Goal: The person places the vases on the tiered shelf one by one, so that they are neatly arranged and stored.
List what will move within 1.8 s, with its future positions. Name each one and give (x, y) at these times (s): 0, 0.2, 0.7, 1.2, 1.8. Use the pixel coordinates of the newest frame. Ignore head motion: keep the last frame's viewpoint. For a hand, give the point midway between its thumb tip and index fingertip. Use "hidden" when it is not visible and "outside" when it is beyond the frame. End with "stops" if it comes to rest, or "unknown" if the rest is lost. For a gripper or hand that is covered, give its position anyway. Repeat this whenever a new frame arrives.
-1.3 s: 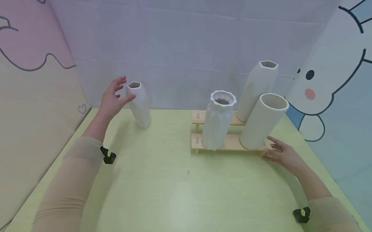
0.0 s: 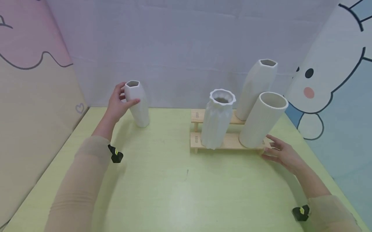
white faceted vase with pentagonal mouth: (138, 104) (138, 104) (139, 104) (141, 105) (146, 100)
left hand: (132, 91) (132, 91) (133, 90) (136, 90) (142, 84)

